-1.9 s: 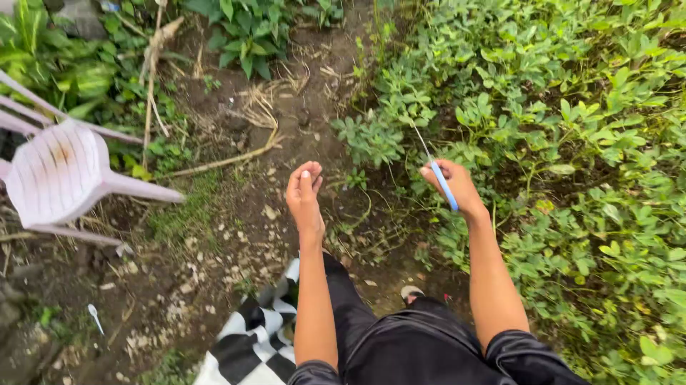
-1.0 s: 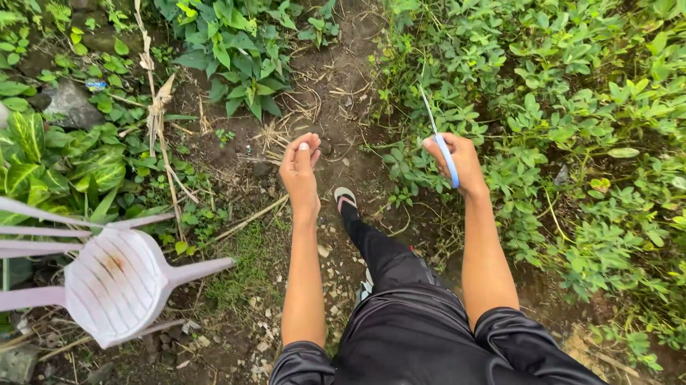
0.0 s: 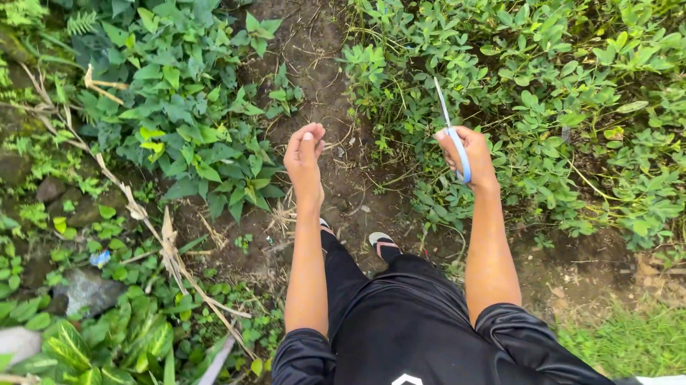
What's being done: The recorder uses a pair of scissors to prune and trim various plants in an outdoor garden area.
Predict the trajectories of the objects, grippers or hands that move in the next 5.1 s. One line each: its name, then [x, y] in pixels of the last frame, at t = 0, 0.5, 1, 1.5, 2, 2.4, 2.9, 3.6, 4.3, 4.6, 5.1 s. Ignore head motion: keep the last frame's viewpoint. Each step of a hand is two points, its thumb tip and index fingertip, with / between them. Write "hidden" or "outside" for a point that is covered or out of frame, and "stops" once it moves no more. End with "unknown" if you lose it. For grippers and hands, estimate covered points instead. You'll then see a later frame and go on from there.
blue-handled scissors: [451, 132] [401, 121] [411, 50] outside outside outside outside outside outside outside outside
left hand: [307, 135]/[315, 127] [252, 80]/[262, 74] outside outside outside outside outside outside outside outside outside
right hand: [437, 135]/[442, 144] [387, 120]/[392, 131] [397, 50]/[400, 63] outside outside outside outside outside outside outside outside

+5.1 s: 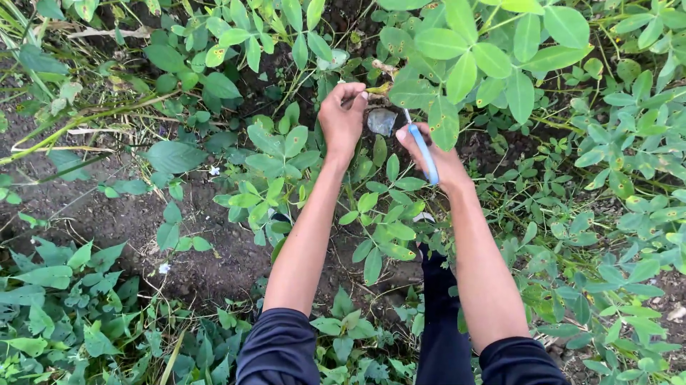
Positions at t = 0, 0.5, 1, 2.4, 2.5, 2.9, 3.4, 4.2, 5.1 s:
blue-handled scissors: [416, 135] [411, 181] [415, 221] [220, 126] [227, 106] [240, 49] [226, 29] [209, 36] [156, 63]
withered brown leaf sprig: [376, 91] [339, 120] [342, 174] hidden hidden hidden hidden hidden hidden
left hand: [363, 94]/[361, 86] [322, 129]/[317, 118] [333, 176]/[321, 150] [28, 120]/[50, 107] [46, 87]/[64, 75] [148, 16]/[154, 5] outside [179, 13]/[187, 16] [8, 2]/outside
right hand: [399, 133]/[401, 138] [396, 194]/[391, 184] [388, 243]/[390, 225] [188, 146]/[221, 135] [193, 120]/[228, 115] [212, 58]/[241, 62] [203, 38]/[223, 47] [181, 39]/[206, 59] [125, 87]/[158, 90]

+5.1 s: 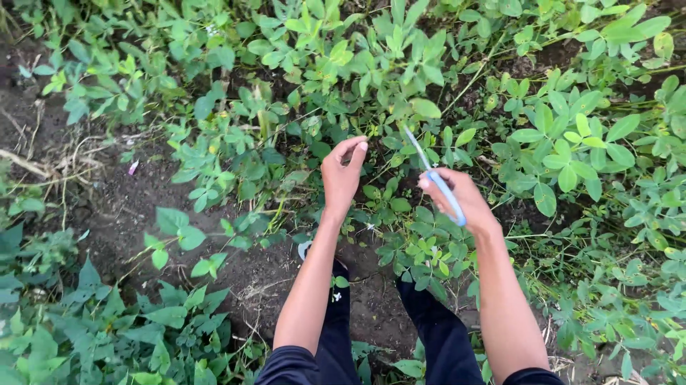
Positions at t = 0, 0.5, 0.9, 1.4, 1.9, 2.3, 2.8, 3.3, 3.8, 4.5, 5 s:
blue-handled scissors: [432, 173] [450, 208] [464, 329] outside outside outside outside outside outside outside outside
left hand: [363, 146]/[363, 139] [276, 204]/[286, 183] [47, 375]/[77, 330] outside outside outside outside unknown
right hand: [420, 184]/[420, 184] [429, 226]/[429, 209] [428, 348]/[426, 300] outside/[448, 378] outside outside outside outside outside outside outside

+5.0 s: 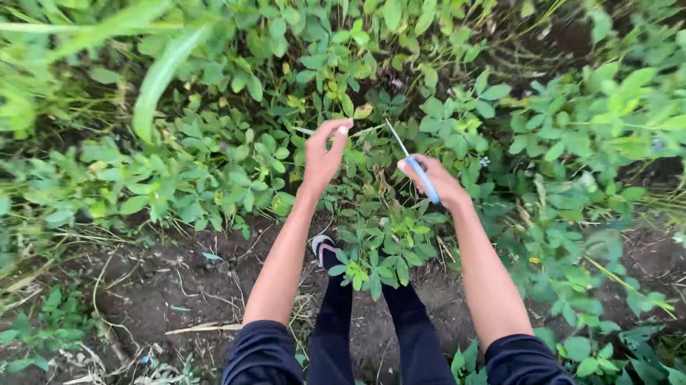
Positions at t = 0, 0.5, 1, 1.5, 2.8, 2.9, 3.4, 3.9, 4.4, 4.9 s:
blue-handled scissors: [412, 161] [393, 141] [385, 138] [385, 149] [459, 225] [483, 266] outside outside outside outside
left hand: [344, 129]/[349, 120] [354, 128]/[357, 119] [341, 126]/[343, 116] [344, 128]/[346, 120] [281, 213]/[289, 194] [241, 260]/[254, 237] outside outside outside outside
right hand: [399, 165]/[400, 168] [379, 143]/[386, 151] [373, 142]/[377, 146] [373, 152]/[380, 156] [437, 235]/[437, 224] [455, 279]/[453, 258] outside outside outside outside

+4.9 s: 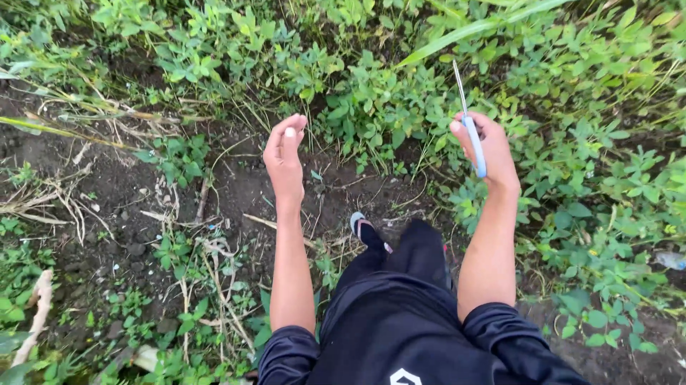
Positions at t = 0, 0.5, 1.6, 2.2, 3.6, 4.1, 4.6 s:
blue-handled scissors: [468, 121] [452, 86] [398, 48] [396, 49] [389, 41] [389, 39] [390, 44]
left hand: [289, 130]/[296, 118] [289, 81]/[295, 72] [371, 33]/[374, 32] [382, 49]/[381, 46] [382, 22]/[381, 23] [381, 31]/[380, 33] [370, 32]/[372, 32]
right hand: [451, 127]/[454, 121] [436, 90]/[437, 91] [388, 47]/[396, 59] [387, 48]/[392, 58] [382, 38]/[383, 49] [382, 36]/[384, 45] [382, 43]/[383, 51]

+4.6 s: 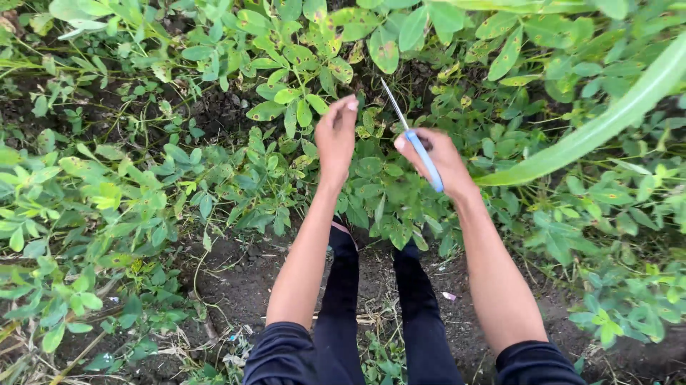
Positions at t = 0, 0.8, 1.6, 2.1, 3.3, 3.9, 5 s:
blue-handled scissors: [412, 136] [509, 199] [379, 109] [368, 83] [515, 225] hidden outside
left hand: [352, 105]/[354, 97] [315, 206]/[329, 178] [313, 51]/[301, 29] [327, 36]/[328, 22] [110, 311]/[121, 270] unknown
right hand: [396, 144]/[399, 149] [483, 222]/[483, 193] [360, 114]/[363, 117] [349, 88]/[354, 96] [477, 258]/[473, 222] outside outside

